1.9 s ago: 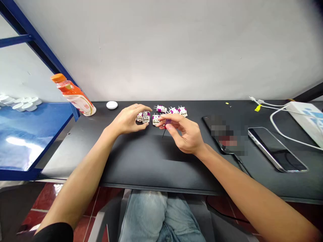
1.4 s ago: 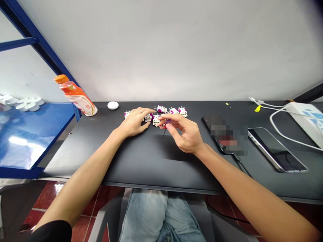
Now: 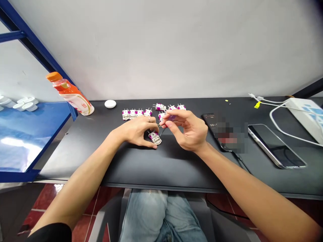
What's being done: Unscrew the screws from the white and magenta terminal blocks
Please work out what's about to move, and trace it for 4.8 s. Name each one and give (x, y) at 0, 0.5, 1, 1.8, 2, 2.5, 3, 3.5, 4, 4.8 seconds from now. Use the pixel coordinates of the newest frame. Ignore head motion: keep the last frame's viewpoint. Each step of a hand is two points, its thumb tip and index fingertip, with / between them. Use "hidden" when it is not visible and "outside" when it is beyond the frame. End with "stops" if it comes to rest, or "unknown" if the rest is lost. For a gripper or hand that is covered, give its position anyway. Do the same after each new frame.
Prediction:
right hand: (167, 123)/(164, 113) (162, 126)/(157, 117) (165, 122)/(155, 113) (165, 125)/(155, 114) (165, 125)/(157, 113) (163, 127)/(155, 120) (166, 122)/(158, 113) (161, 128)/(155, 122) (166, 123)/(157, 117) (164, 125)/(156, 119)

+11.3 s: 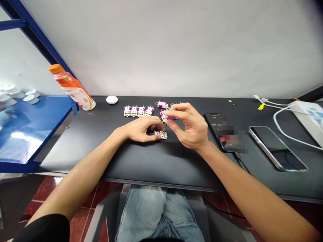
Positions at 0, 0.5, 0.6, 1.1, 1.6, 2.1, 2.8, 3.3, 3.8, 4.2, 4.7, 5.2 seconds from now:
small purple-handled screwdriver: (167, 120) (167, 119) (168, 119) (167, 120) (166, 120) (168, 120) (166, 119) (167, 119) (173, 114) (169, 123) (167, 125) (166, 126)
left hand: (162, 138)/(160, 134) (161, 139)/(161, 134) (161, 139)/(161, 134) (162, 138)/(161, 134) (163, 138)/(161, 134) (161, 133)/(160, 134) (160, 132)/(160, 133) (160, 132)/(159, 133) (161, 126)/(161, 127) (159, 124)/(155, 126) (159, 139)/(156, 133) (159, 139)/(155, 133)
right hand: (167, 121)/(162, 114) (170, 119)/(163, 109) (171, 119)/(162, 108) (167, 120)/(162, 111) (168, 121)/(162, 110) (169, 121)/(162, 112) (168, 121)/(160, 110) (169, 120)/(163, 110) (173, 118)/(172, 105) (169, 124)/(166, 112) (166, 126)/(161, 116) (163, 126)/(161, 118)

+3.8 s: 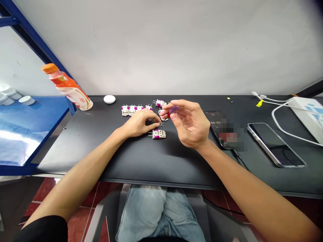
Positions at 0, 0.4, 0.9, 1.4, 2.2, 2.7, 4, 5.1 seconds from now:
small purple-handled screwdriver: (171, 113) (167, 122) (165, 124) (164, 124) (164, 124) (164, 125) stops
left hand: (160, 125)/(160, 126) (158, 123)/(153, 125) (158, 138)/(155, 132) (158, 138)/(153, 132) (157, 138)/(154, 132) (157, 137)/(155, 132) (137, 103)/(137, 101) (155, 138)/(155, 132)
right hand: (172, 117)/(170, 103) (167, 123)/(164, 111) (164, 125)/(159, 115) (161, 125)/(159, 117) (161, 125)/(155, 120) (160, 126)/(156, 121) (166, 119)/(159, 113) (167, 118)/(158, 110)

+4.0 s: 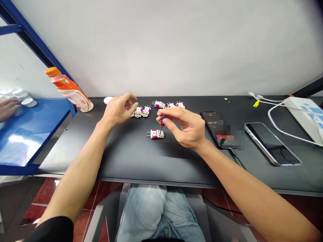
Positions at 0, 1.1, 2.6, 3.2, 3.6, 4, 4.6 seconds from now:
left hand: (136, 104)/(135, 102) (153, 138)/(154, 133) stops

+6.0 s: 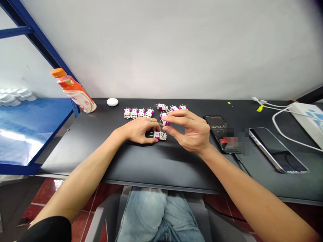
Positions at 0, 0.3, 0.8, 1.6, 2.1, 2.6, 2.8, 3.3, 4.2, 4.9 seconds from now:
small purple-handled screwdriver: (166, 127) (166, 126) (166, 125) (168, 121) (169, 121) (178, 113) (184, 108) (184, 110) (172, 125) hidden
white and magenta terminal block: (160, 136) (160, 136) (160, 135) (160, 135) (160, 135) (160, 135) (160, 135) (156, 132) (149, 124) (155, 115)
left hand: (157, 140)/(157, 135) (157, 141)/(156, 135) (161, 141)/(161, 136) (160, 139)/(160, 138) (161, 139)/(160, 138) (164, 132)/(162, 133) (161, 124)/(164, 122) (152, 134)/(158, 130) (148, 130)/(150, 122) (156, 119)/(157, 109)
right hand: (163, 128)/(160, 121) (165, 126)/(159, 118) (167, 124)/(160, 117) (170, 122)/(162, 110) (168, 122)/(162, 112) (178, 117)/(177, 106) (183, 111)/(180, 100) (183, 109)/(177, 100) (167, 124)/(160, 118) (167, 124)/(160, 120)

